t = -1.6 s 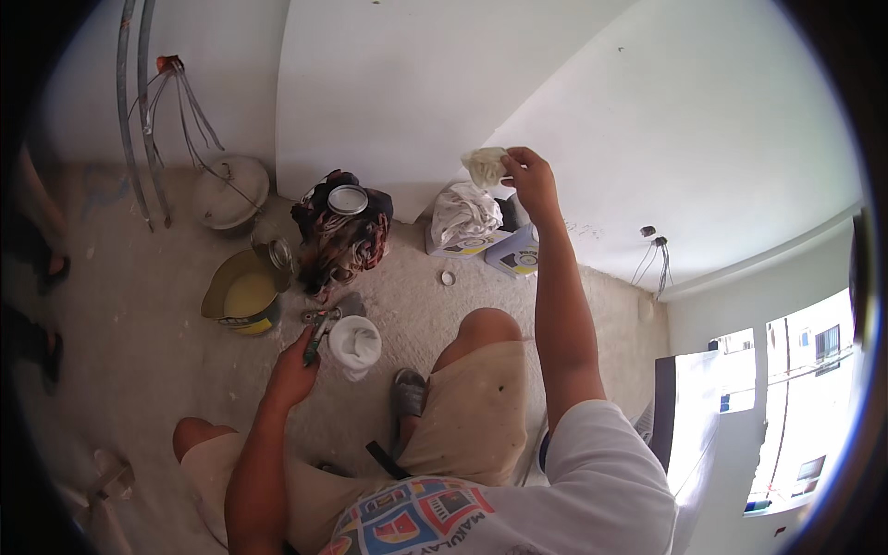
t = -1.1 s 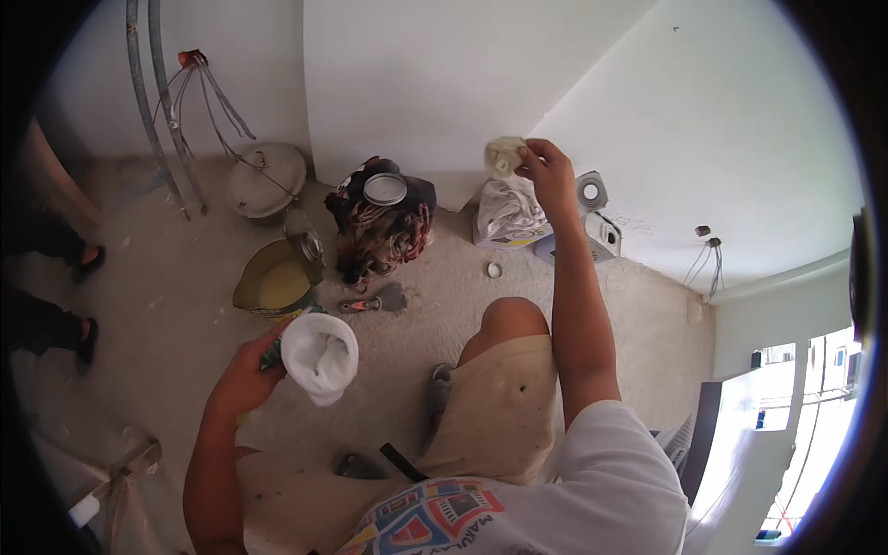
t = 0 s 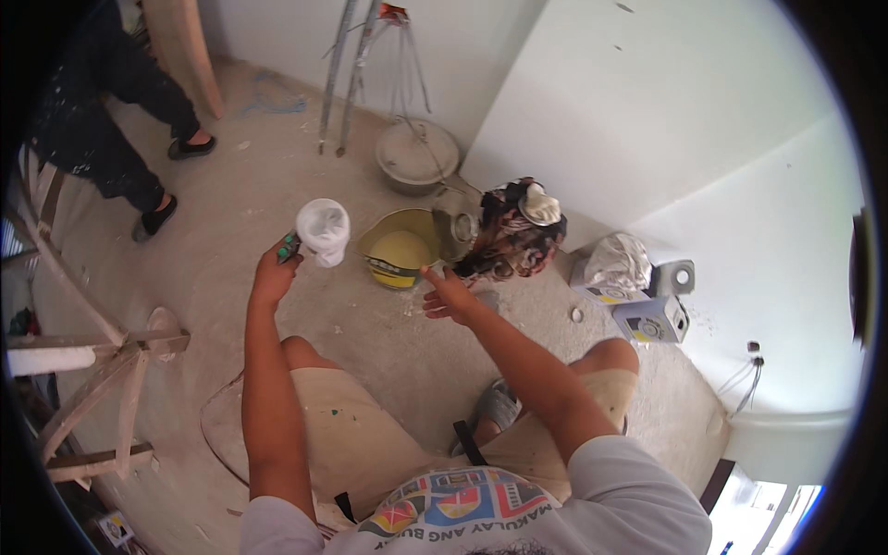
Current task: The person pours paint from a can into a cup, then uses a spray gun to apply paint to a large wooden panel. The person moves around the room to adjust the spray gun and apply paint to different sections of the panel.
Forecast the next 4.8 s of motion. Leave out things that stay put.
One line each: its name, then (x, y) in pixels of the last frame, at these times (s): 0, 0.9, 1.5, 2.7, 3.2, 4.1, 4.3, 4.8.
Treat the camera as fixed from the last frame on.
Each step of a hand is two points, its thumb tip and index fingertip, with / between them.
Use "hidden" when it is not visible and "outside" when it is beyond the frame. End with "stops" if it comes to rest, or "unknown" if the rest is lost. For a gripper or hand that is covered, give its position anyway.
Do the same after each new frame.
yellow paint can with cut-open lid: (404, 248) (447, 208) (516, 186) (490, 178) stops
spray gun with white cup and strainer: (316, 232) (321, 259) (431, 282) (435, 271) (437, 269) stops
left hand: (300, 258)/(298, 237) (297, 281)/(300, 255) (400, 288)/(404, 270) (405, 279)/(407, 261) (407, 278)/(410, 259) stops
right hand: (423, 267)/(438, 272) (486, 229)/(476, 233) (561, 200)/(548, 210) (542, 187)/(540, 157) (549, 183)/(552, 151) (547, 183)/(549, 150) (549, 182)/(551, 148) (552, 181)/(555, 145)

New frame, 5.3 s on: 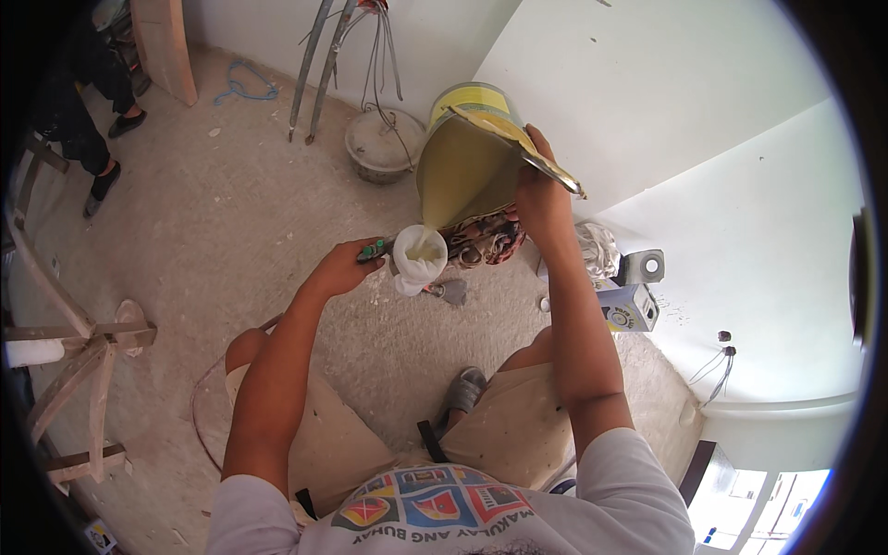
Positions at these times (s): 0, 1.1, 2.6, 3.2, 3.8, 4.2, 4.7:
left hand: (381, 262)/(385, 241) (379, 263)/(385, 241) (372, 275)/(375, 270) (378, 271)/(378, 268) (377, 270)/(378, 268) (375, 275)/(379, 269) (375, 271)/(381, 262)
right hand: (527, 168)/(532, 127) (521, 171)/(516, 173) (518, 166)/(517, 144) (522, 165)/(523, 134) stops

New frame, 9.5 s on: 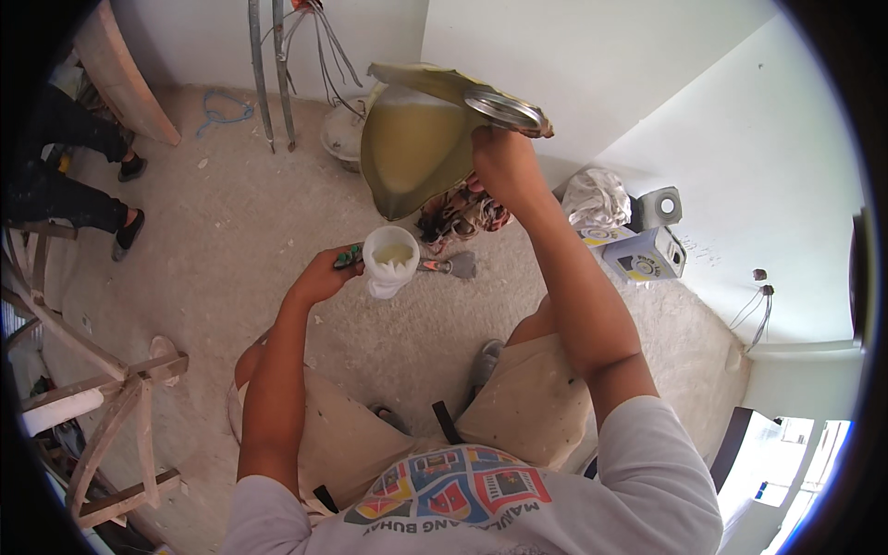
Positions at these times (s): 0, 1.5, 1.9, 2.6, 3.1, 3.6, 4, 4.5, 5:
right hand: (480, 124)/(479, 113) (486, 125)/(478, 90) (486, 126)/(476, 92) (485, 128)/(475, 89) (467, 133)/(477, 82) unknown

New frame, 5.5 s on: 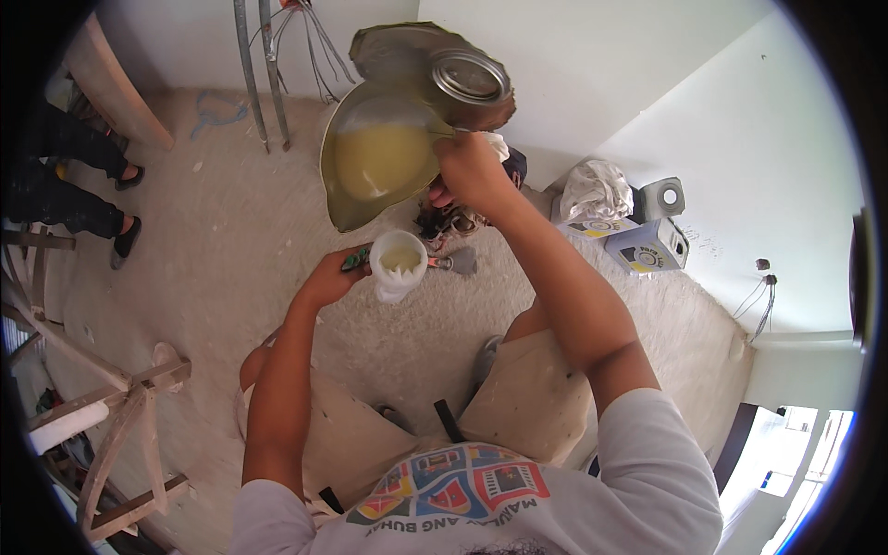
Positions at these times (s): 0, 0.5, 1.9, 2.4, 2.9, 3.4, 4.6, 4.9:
yellow paint can with cut-open lid: (390, 147) (394, 144) (400, 144) (399, 146) (401, 143) (405, 141) (404, 138) (399, 132)
right hand: (440, 145)/(434, 166) (447, 140)/(443, 147) (453, 139)/(449, 160) (455, 137)/(453, 149) (460, 137)/(457, 154) (464, 133)/(460, 154) (466, 126)/(456, 87) (454, 133)/(453, 80)

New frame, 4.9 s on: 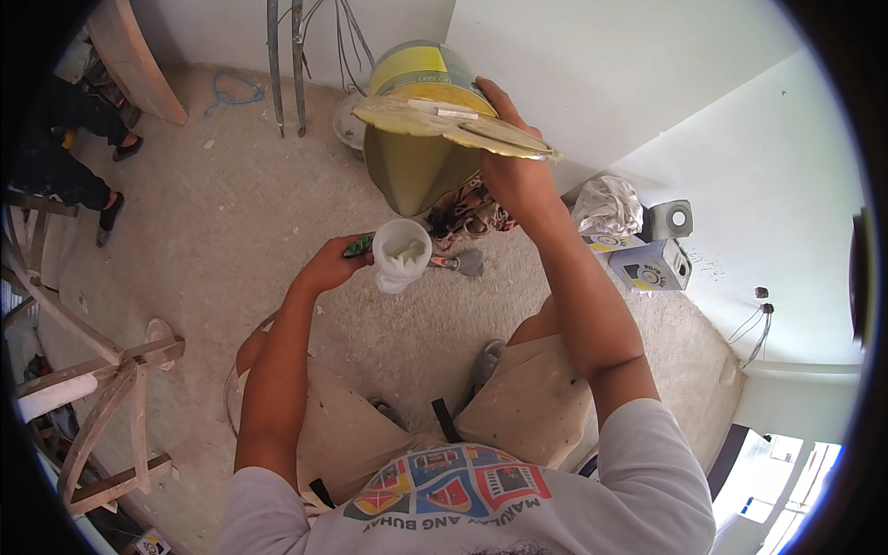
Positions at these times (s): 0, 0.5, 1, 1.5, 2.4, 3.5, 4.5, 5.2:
right hand: (479, 133)/(484, 82) (467, 138)/(477, 80) (464, 140)/(478, 81) (483, 133)/(481, 89) (474, 138)/(472, 163) (475, 136)/(472, 157) (476, 136)/(475, 160) (481, 135)/(477, 147)

